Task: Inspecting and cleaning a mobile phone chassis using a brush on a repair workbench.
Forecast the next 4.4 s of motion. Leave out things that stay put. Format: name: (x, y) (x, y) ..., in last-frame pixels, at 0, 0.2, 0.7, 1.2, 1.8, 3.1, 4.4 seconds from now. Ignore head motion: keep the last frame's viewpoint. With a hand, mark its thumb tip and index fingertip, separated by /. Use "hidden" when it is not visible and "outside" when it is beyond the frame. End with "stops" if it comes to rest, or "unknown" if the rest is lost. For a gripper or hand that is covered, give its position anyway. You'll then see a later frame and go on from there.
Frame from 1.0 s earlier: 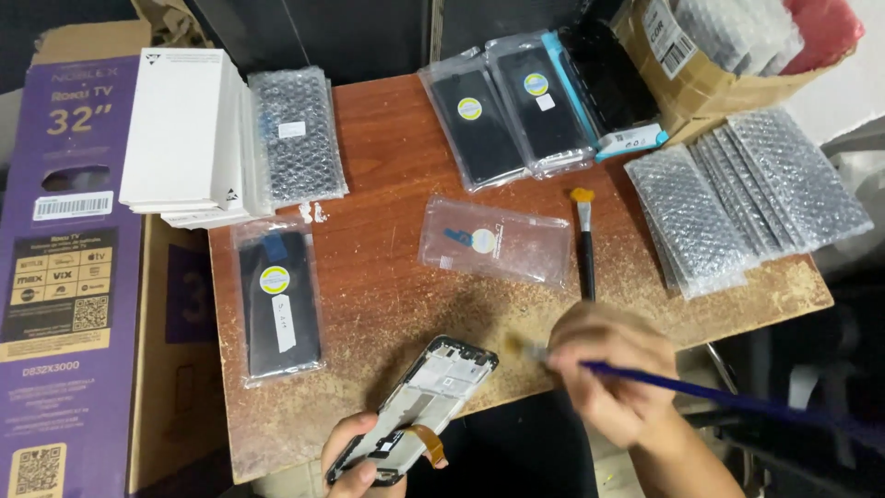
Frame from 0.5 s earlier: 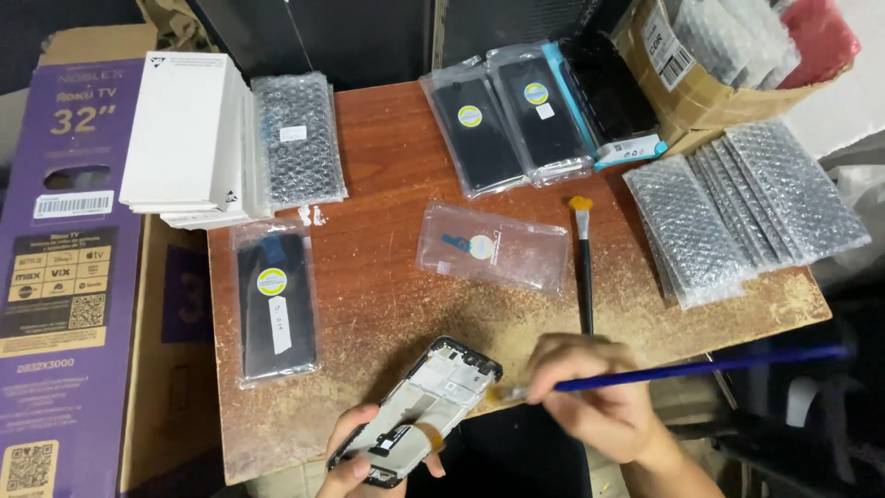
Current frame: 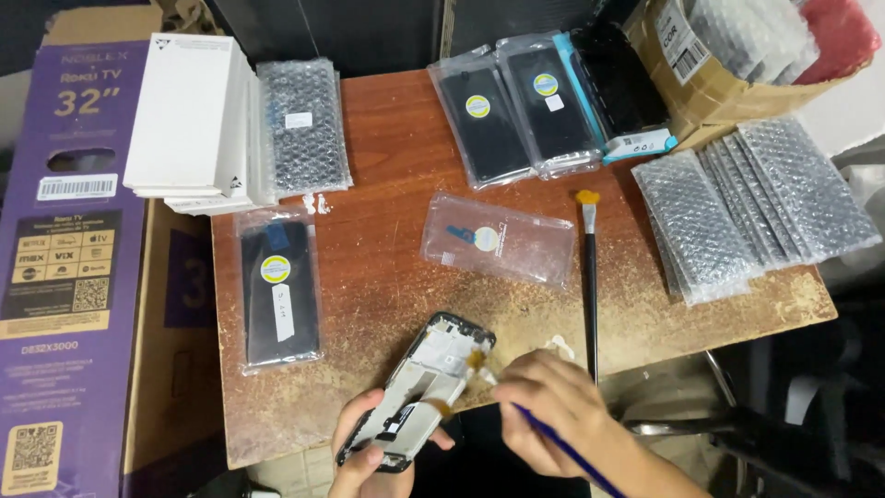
open phone chassis with flex cable: (419, 393) (418, 395) (423, 407) (424, 413) (430, 397) (451, 393) (435, 386)
blue-handled brush: (556, 440) (581, 431) (595, 419) (613, 398) (606, 411) (552, 437) (573, 434)
left hand: (375, 448)/(381, 395) (386, 458)/(385, 403) (404, 464)/(404, 414) (406, 467)/(407, 416) (405, 452)/(411, 401) (419, 446)/(425, 394) (397, 430)/(407, 384)
right hand: (514, 395)/(506, 389) (505, 395)/(498, 390) (511, 374)/(501, 375) (511, 370)/(504, 372) (516, 376)/(504, 379) (515, 389)/(501, 379) (524, 394)/(510, 387)

